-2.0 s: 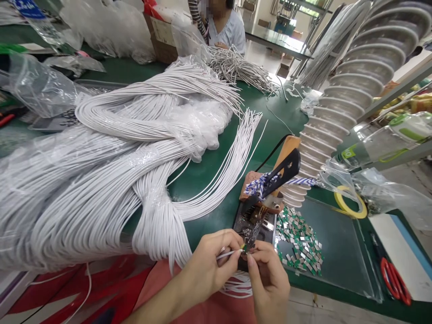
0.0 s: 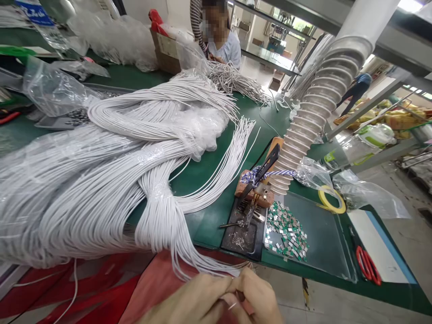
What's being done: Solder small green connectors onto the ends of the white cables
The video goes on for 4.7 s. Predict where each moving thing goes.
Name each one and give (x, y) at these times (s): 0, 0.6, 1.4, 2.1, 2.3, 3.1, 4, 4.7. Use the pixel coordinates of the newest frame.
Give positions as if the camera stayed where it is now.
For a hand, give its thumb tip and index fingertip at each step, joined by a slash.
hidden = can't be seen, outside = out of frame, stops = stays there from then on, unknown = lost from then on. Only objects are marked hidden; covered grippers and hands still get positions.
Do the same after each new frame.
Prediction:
small green connector: hidden hidden hidden hidden hidden (246, 249) (236, 246) (241, 243)
left hand: (232, 300)/(239, 306) (232, 250)/(233, 259) (236, 256)/(234, 259) (235, 256)/(238, 263) (232, 257)/(238, 263) (235, 251)/(234, 261) (230, 244)/(229, 253) (234, 238)/(235, 248)
right hand: (228, 298)/(229, 300) (240, 254)/(236, 255) (239, 260)/(235, 266) (262, 257)/(256, 257) (278, 247)/(278, 252) (253, 250)/(249, 247) (237, 250)/(238, 245) (247, 243)/(246, 250)

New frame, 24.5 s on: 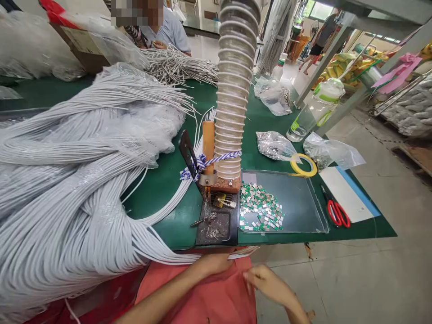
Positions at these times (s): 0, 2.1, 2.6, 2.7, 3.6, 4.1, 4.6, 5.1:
bunch of white cables: (169, 257) hidden (165, 266) (164, 264) (157, 252) (150, 249) stops
white cable: hidden hidden hidden hidden (189, 278) (188, 254) (195, 260) (189, 253)
small green connector: hidden hidden hidden hidden hidden hidden (258, 212) (222, 244)

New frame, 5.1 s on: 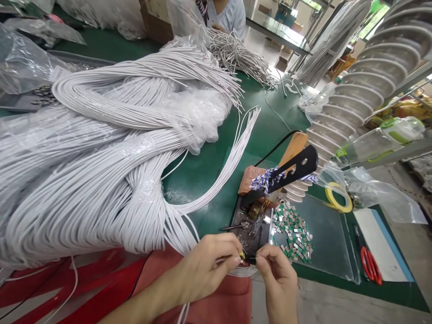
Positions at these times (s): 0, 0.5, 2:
white cable: (223, 259) (224, 254) (227, 250)
small green connector: (255, 259) (244, 250) (247, 248)
left hand: (238, 257)/(238, 277) (240, 249)/(240, 265) (241, 243)/(242, 258)
right hand: (257, 256)/(257, 263) (247, 256)/(244, 251) (250, 252)/(249, 259)

